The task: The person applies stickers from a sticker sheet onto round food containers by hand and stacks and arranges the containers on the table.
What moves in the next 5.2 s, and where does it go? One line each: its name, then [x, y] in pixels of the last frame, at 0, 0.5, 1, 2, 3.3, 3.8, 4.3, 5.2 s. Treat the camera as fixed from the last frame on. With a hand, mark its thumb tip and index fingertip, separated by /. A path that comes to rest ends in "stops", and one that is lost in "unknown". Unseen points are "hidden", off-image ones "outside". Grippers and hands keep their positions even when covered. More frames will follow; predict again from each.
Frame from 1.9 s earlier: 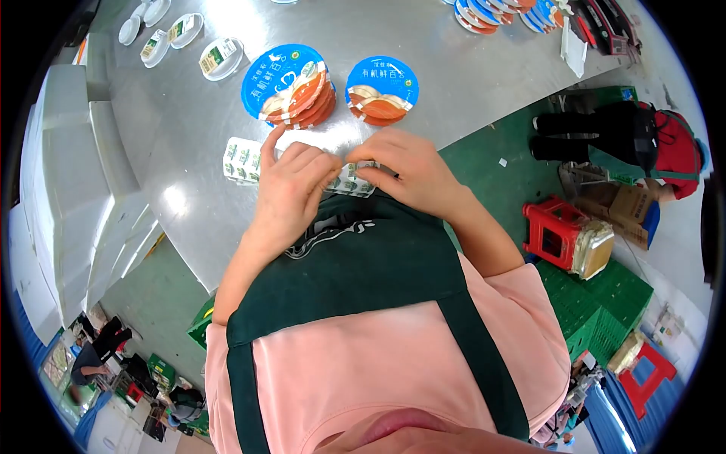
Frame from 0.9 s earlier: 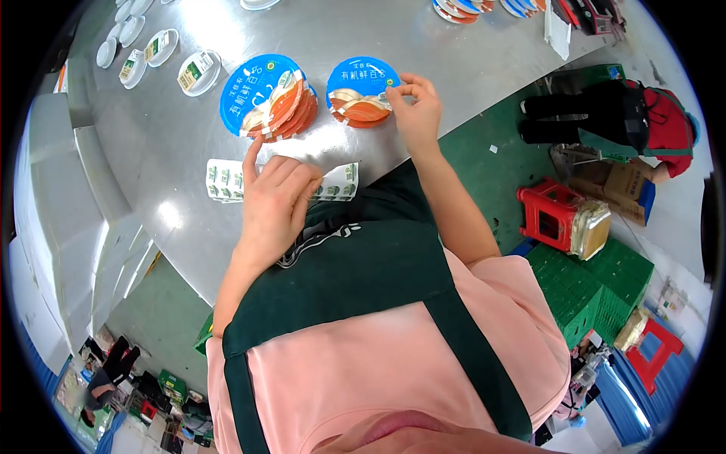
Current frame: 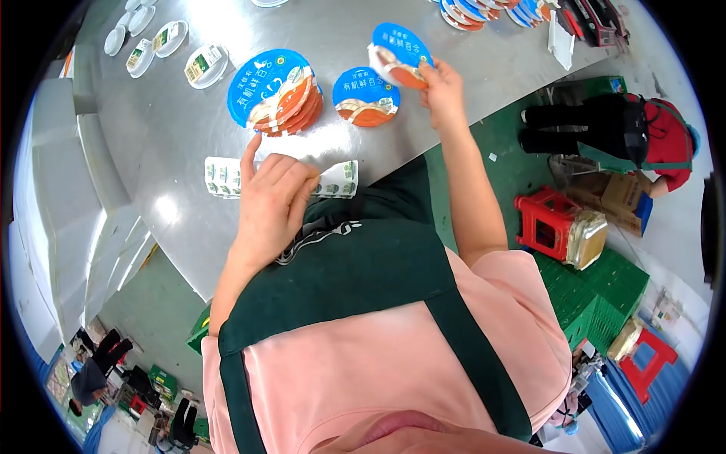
white sticker sheet: [284, 178] [286, 177] [353, 158] [363, 161] [304, 182] [300, 202] [294, 202] [283, 179]
round blue-lidded container: [400, 54] [363, 89] [367, 86] [366, 95] [366, 95] [366, 95] [366, 95] hidden
round blue-lidded container: hidden hidden hidden hidden [382, 5] [425, 29] [407, 69] [356, 88]
left hand: [312, 177]/[311, 178] [310, 173]/[311, 173] [360, 140]/[360, 137] [365, 162]/[368, 159] [287, 181]/[286, 176] [283, 212]/[282, 208] [279, 209]/[279, 207] [269, 182]/[269, 177]
right hand: [420, 64]/[416, 61] [395, 101]/[398, 91] [395, 91]/[391, 86] [427, 60]/[419, 70] [363, 12]/outside [470, 10]/[427, 3] [440, 48]/[408, 43] [354, 117]/[341, 117]

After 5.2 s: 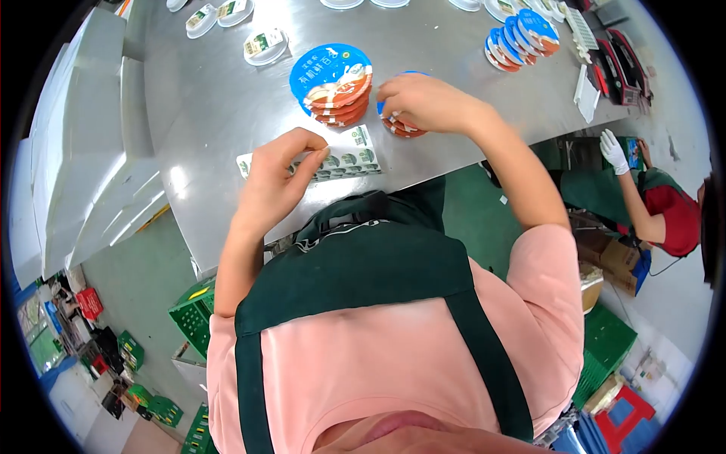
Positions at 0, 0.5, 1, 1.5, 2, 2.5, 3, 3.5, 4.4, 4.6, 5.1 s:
white sticker sheet: [323, 160] [355, 165] [317, 168] [278, 180] stops
short stack of blue-lidded containers: [405, 115] [405, 115] [405, 115] [405, 115] [416, 104] [409, 97] [423, 113] [246, 295] [200, 302] [199, 299] [205, 291]
green plastic crate: [195, 318] [195, 318] [195, 318] [195, 318] [195, 318] [195, 318] [195, 318] [195, 318] [217, 350] [223, 342] [230, 332]
left hand: [320, 151]/[320, 147] [360, 159]/[365, 152] [352, 159]/[352, 156] [365, 170]/[375, 149] [393, 132]/[390, 98] [383, 95]/[384, 101] [392, 112]/[405, 114] [248, 303]/[247, 287] [202, 300]/[206, 302] [200, 304]/[205, 293] [206, 296]/[212, 280]
right hand: [399, 121]/[387, 119] [393, 159]/[385, 151] [415, 155]/[416, 147] [437, 110]/[438, 107] [446, 91]/[462, 84] [418, 101]/[430, 80] [430, 124]/[421, 110] [257, 299]/[227, 268] [228, 288]/[209, 283] [238, 276]/[226, 273] [269, 280]/[255, 273]

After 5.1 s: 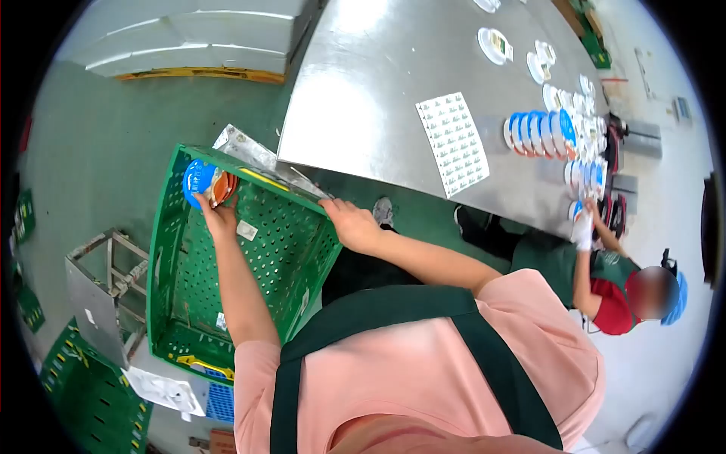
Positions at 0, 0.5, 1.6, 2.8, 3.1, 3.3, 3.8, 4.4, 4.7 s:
white sticker sheet: [453, 144] [453, 144] [453, 144] [453, 144] [453, 144] [453, 144] [453, 144] [454, 154] [547, 148]
tall stack of blue-lidded containers: [543, 134] [543, 134] [543, 134] [383, 210] [273, 229] [264, 199] [278, 195] stops
left hand: [196, 193]/[210, 178] [178, 352]/[177, 367] [204, 347]/[184, 347] [389, 226]/[328, 196] [266, 232]/[260, 225] [264, 205]/[255, 201] [245, 213]/[227, 224] [445, 106]/[435, 98] [552, 126]/[552, 105]
right hand: [338, 221]/[325, 203] [345, 230]/[339, 209] [358, 223]/[362, 204] [415, 224]/[403, 164] [281, 231]/[277, 198] [276, 211]/[287, 184] [461, 188]/[456, 185] [505, 185]/[504, 169] [557, 161]/[567, 141]

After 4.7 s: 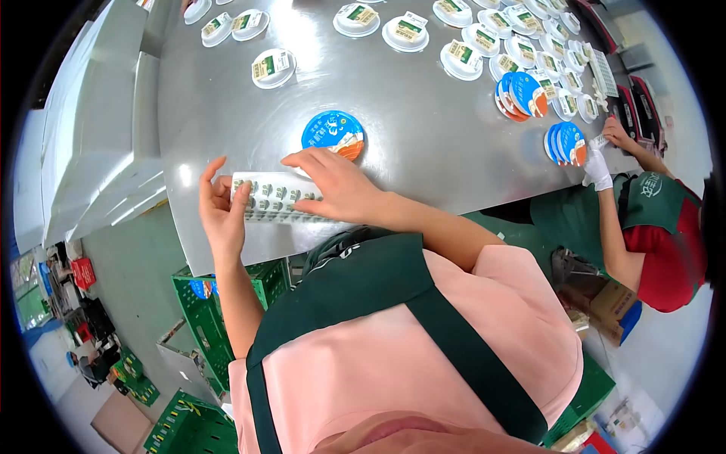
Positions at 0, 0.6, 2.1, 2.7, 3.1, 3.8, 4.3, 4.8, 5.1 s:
round blue-lidded container: [523, 95] [523, 95] [386, 140] [386, 138] [397, 124] [409, 130] [409, 130] hidden hidden
round blue-lidded container: [406, 32] [406, 32] [406, 32] [406, 32] [406, 32] [399, 34] [403, 34] [423, 116] [411, 126]
left hand: [249, 182]/[234, 163] [236, 180]/[237, 176] [397, 148]/[387, 108] [387, 141]/[371, 103] [397, 164]/[374, 116] [365, 64]/[367, 45] [383, 68]/[386, 48] [420, 92]/[418, 88] [400, 108]/[395, 105]
right hand: [303, 195]/[293, 163] [410, 62]/[415, 54] [421, 111]/[385, 115] [415, 115]/[400, 111] [397, 135]/[420, 109] [394, 25]/[394, 19] [394, 40]/[403, 14] [449, 81]/[416, 91] [429, 120]/[436, 104]

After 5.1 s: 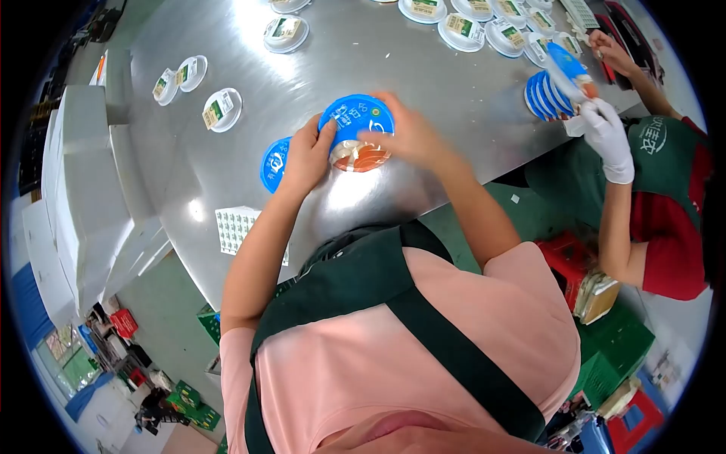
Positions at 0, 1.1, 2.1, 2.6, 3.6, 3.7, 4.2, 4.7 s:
round blue-lidded container: [285, 33] [275, 40] [325, 88] [356, 133] [361, 129] stops
round blue-lidded container: [221, 109] [221, 109] [221, 109] [221, 109] [226, 105] [226, 107] [232, 115] [223, 143]
left hand: [334, 122]/[334, 117] [246, 123]/[241, 105] [310, 103]/[295, 84] [354, 166]/[325, 134] [233, 98]/[212, 89] [232, 99]/[212, 91] [239, 106]/[222, 92] [183, 160]/[214, 113]
right hand: [363, 128]/[374, 102] [264, 42]/[261, 39] [374, 60]/[348, 71] [369, 125]/[373, 97] [417, 113]/[413, 107] stops

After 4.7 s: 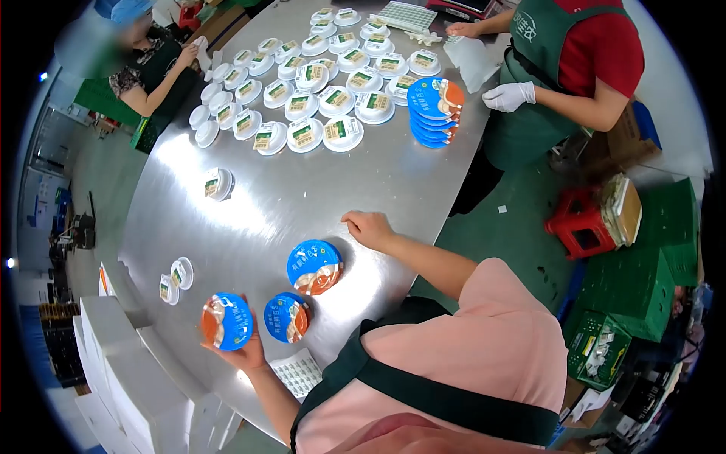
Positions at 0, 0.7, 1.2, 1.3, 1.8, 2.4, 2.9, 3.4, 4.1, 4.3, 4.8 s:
round blue-lidded container: [227, 321] [286, 320] [294, 322] [294, 323] [287, 272] [307, 260] stops
left hand: [203, 342]/[209, 304] [257, 335]/[276, 304] [267, 337]/[273, 316] [269, 340]/[270, 319] [277, 310]/[261, 292] [316, 289]/[302, 282] [326, 305]/[304, 290] [292, 340]/[272, 329] [286, 322]/[261, 317] [285, 319]/[259, 311] [266, 375]/[260, 378]
right hand: [349, 223]/[345, 220] [347, 223]/[343, 218] [302, 302]/[296, 294] [302, 310]/[295, 296] [277, 241]/[277, 235] [311, 248]/[302, 227] [317, 245]/[301, 233] [349, 220]/[339, 210] [354, 226]/[350, 212] [334, 221]/[331, 219] [324, 187]/[322, 188]

